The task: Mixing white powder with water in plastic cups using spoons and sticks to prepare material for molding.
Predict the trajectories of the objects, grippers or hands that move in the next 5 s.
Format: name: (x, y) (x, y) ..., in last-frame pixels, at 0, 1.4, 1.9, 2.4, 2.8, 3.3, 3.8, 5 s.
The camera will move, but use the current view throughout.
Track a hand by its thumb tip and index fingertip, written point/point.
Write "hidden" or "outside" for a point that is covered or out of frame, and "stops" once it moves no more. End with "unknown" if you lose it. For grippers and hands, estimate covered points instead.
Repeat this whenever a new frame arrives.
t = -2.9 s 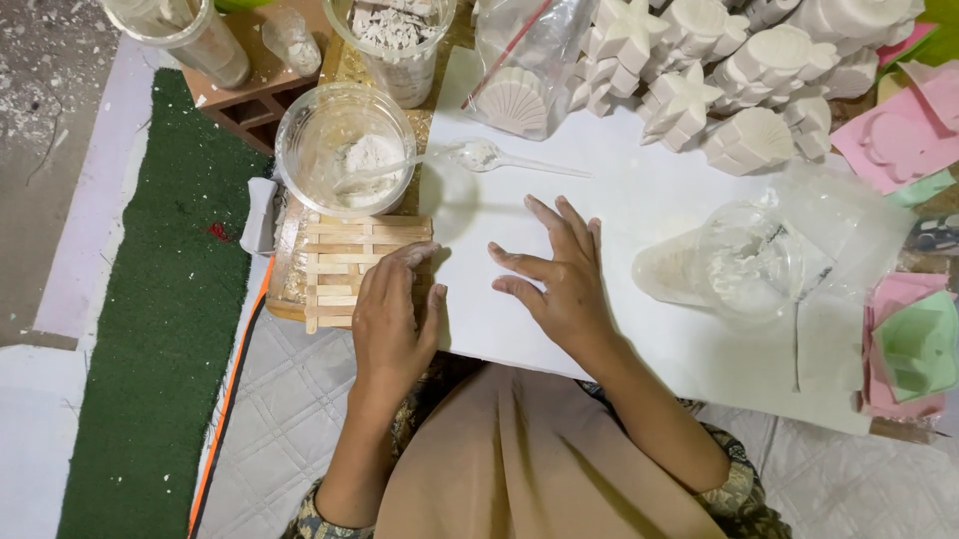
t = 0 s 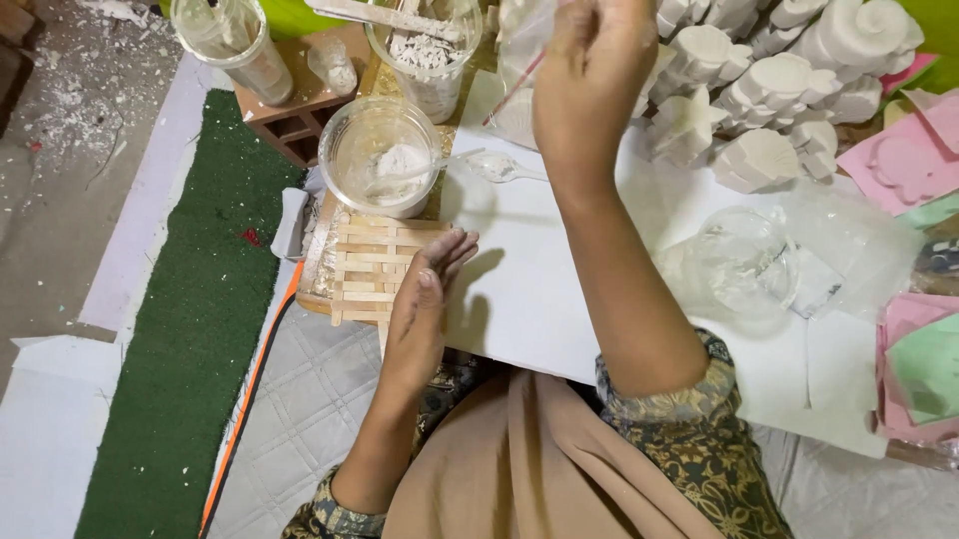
left hand: (424, 267)/(462, 233) (455, 284)/(473, 253) (436, 281)/(439, 255) (435, 282)/(436, 258) stops

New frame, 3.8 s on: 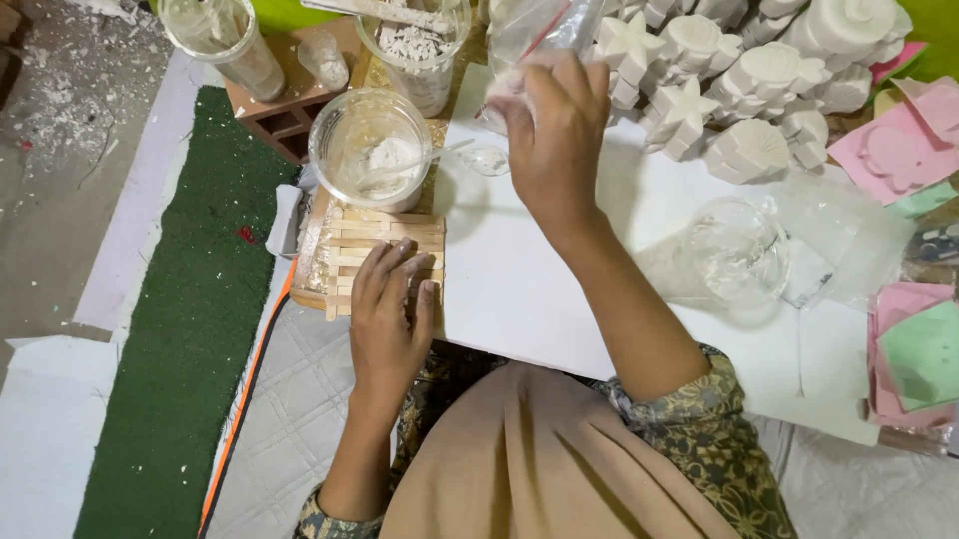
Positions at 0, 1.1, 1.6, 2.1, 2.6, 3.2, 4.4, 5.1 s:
clear plastic mixing cup: (722, 258) (722, 258) (722, 258) (722, 258) (608, 246) (536, 233) (546, 232) (546, 232)
left hand: (424, 285)/(424, 260) (427, 284)/(425, 262) (434, 286)/(432, 263) (659, 320)/(633, 235) (601, 287)/(556, 202) (537, 279)/(480, 216) (490, 303)/(393, 274) (441, 217)/(369, 150)

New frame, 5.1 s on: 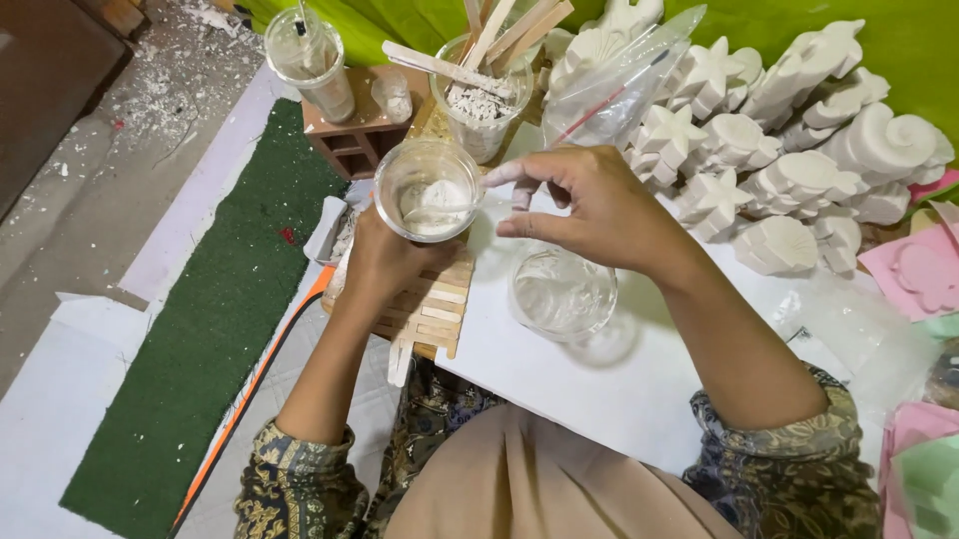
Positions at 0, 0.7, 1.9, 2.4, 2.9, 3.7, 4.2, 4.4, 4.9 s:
clear plastic cup of white powder: (429, 193) (456, 218) (467, 200) (489, 174) (505, 159) (534, 160) (514, 165) (498, 157) (495, 165)
clear plastic spoon: (462, 202) (483, 218) (506, 208) (535, 216) (544, 197) (555, 197) (608, 211) (631, 253) (590, 310)
left hand: (470, 253)/(417, 181) (472, 240)/(437, 177) (470, 220)/(429, 168) (477, 209)/(437, 152) (471, 194)/(460, 118) (527, 188)/(471, 133) (521, 194)/(464, 132) (507, 182)/(449, 134) (522, 193)/(456, 135)
right hand: (500, 227)/(493, 181) (479, 239)/(485, 224) (526, 227)/(532, 220) (580, 220)/(547, 225) (616, 200)/(575, 198) (649, 204)/(609, 192) (723, 234)/(680, 220) (750, 282)/(701, 268) (639, 333)/(612, 326)

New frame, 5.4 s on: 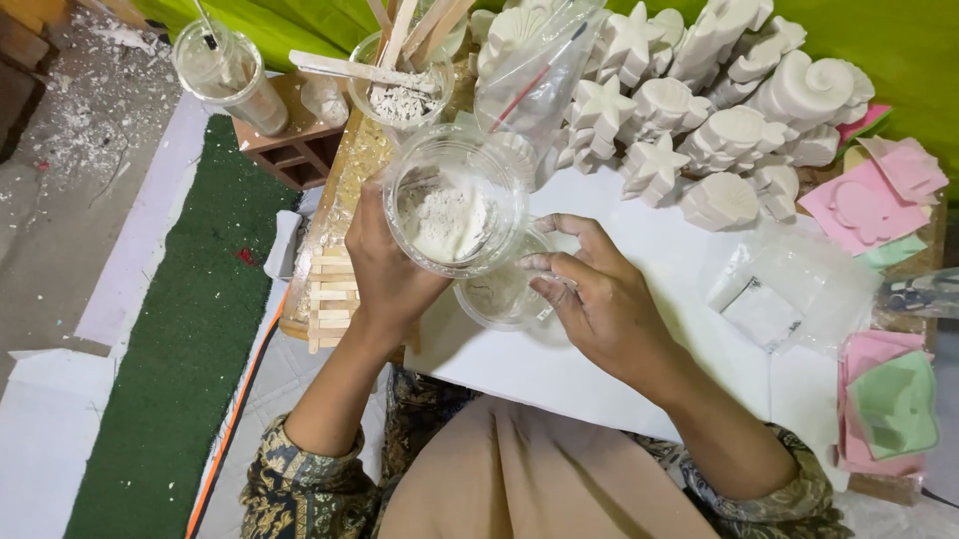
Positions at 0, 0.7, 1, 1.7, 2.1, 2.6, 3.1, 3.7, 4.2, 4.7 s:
clear plastic mixing cup: (505, 284) (640, 263) (656, 261) stops
clear plastic cup of white powder: (454, 204) (497, 173) (542, 147) (565, 106) (548, 170) (600, 199) (595, 196) (604, 163) (613, 151) (609, 134)
clear plastic spoon: (527, 277) (680, 261) (682, 254) (718, 264) (741, 268) (737, 258) (657, 227) (651, 194) (645, 200) (650, 170)
left hand: (479, 230)/(409, 178) (579, 223)/(498, 150) (620, 213)/(547, 124) (649, 192)/(575, 98) (614, 172)/(539, 99) (583, 141)/(582, 123) (585, 143)/(574, 120) (586, 151)/(562, 114) (553, 130)/(573, 101) (572, 137)/(561, 96)
right hand: (539, 276)/(528, 266) (687, 236)/(703, 289) (699, 257)/(676, 267) (736, 271)/(722, 268) (780, 292)/(752, 285) (793, 290)/(751, 266) (699, 290)/(682, 275) (699, 234)/(688, 214) (704, 219)/(673, 209) (738, 182)/(694, 197)

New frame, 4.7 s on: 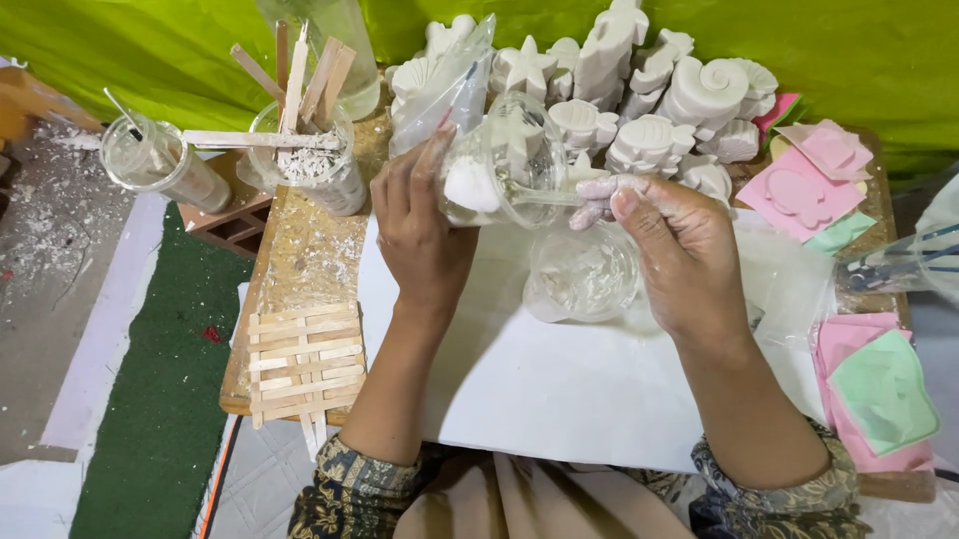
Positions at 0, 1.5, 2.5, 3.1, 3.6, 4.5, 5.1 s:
clear plastic cup of white powder: (503, 165) (438, 146) (500, 207) (503, 223) (506, 224) (506, 200) (509, 176)
clear plastic spoon: (532, 195) (613, 302) (626, 241) (522, 250) (536, 243) (525, 222) (529, 223)
left hand: (473, 173)/(441, 137) (504, 182)/(458, 151) (488, 179)/(464, 150) (477, 181)/(460, 154) (481, 178)/(462, 154) (489, 174)/(448, 153) (469, 167)/(450, 135)
right hand: (615, 193)/(582, 214) (668, 316)/(630, 309) (728, 286)/(700, 261) (565, 270)/(534, 265) (567, 274)/(554, 251) (567, 266)/(545, 248) (602, 228)/(564, 247)

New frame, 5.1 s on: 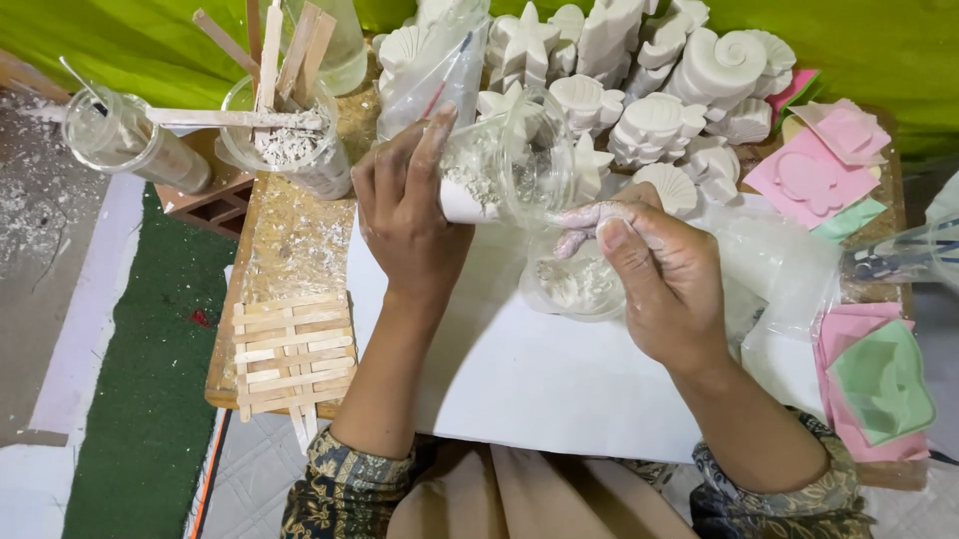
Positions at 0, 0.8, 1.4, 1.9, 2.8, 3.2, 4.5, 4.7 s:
clear plastic cup of white powder: (506, 162) (496, 154) (477, 150) (415, 124) (440, 141) (456, 159) (283, 245) (245, 241)
clear plastic spoon: (527, 217) (550, 180) (596, 191) (637, 269) (687, 267) (618, 128) (331, 220) (295, 214)
left hand: (463, 151)/(441, 117) (476, 165)/(432, 126) (479, 164)/(425, 131) (486, 162)/(401, 119) (502, 183)/(449, 139) (509, 221)/(472, 149) (345, 288)/(302, 223) (304, 273)/(255, 228)
right hand: (608, 225)/(565, 243) (652, 189)/(640, 232) (735, 209)/(689, 236) (741, 297)/(696, 296) (843, 298)/(816, 327) (816, 182)/(748, 156) (300, 240)/(293, 131) (341, 214)/(322, 76)

